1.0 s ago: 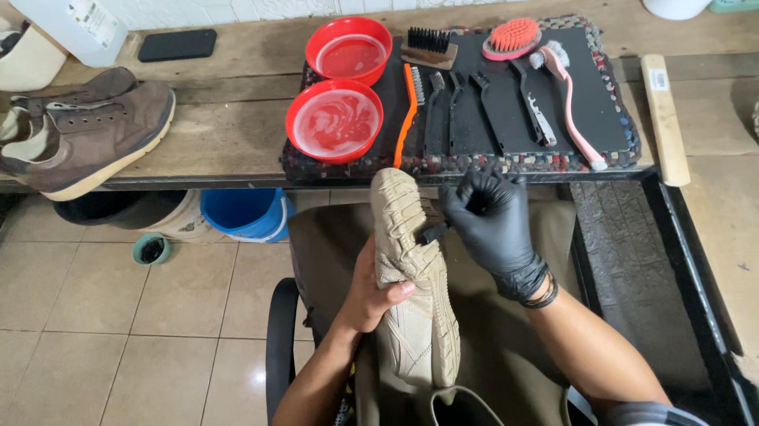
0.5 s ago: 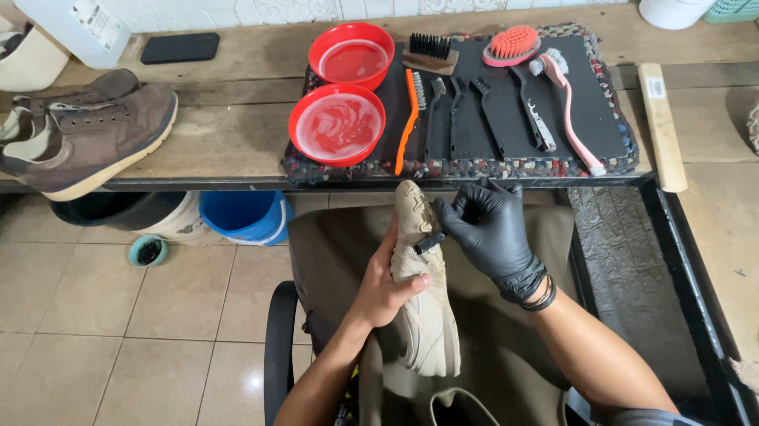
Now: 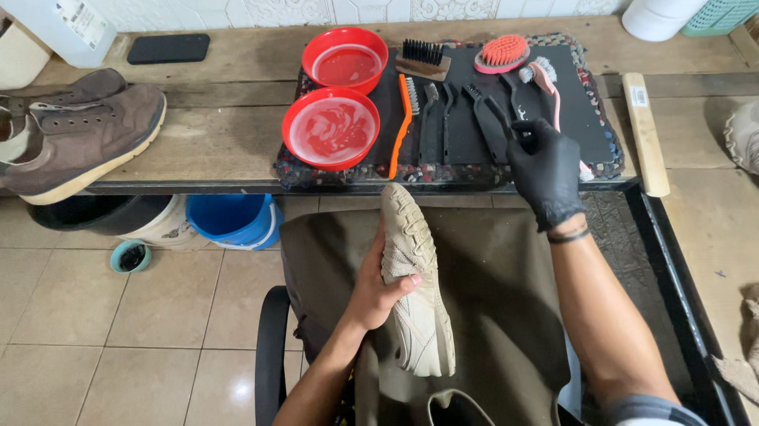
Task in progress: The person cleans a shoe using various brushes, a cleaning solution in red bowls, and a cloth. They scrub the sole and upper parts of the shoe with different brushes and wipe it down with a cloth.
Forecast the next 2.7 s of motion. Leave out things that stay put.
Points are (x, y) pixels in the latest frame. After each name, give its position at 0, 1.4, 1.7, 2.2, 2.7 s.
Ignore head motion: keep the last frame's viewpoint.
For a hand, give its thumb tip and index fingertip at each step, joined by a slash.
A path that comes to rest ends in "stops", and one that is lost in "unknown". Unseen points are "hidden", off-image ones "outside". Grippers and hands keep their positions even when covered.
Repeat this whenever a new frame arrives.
beige sneaker: (415, 282) (414, 284) (416, 307) (429, 314) (424, 314)
beige cloth: (744, 364) (692, 290) (436, 233) (465, 240) (449, 248)
left hand: (414, 280)/(390, 210) (420, 287)/(382, 207) (423, 285)/(386, 201) (427, 291)/(420, 226) (420, 309)/(419, 241)
right hand: (511, 136)/(514, 125) (713, 293)/(711, 286) (438, 285)/(429, 238) (475, 282)/(462, 231) (452, 275)/(454, 237)

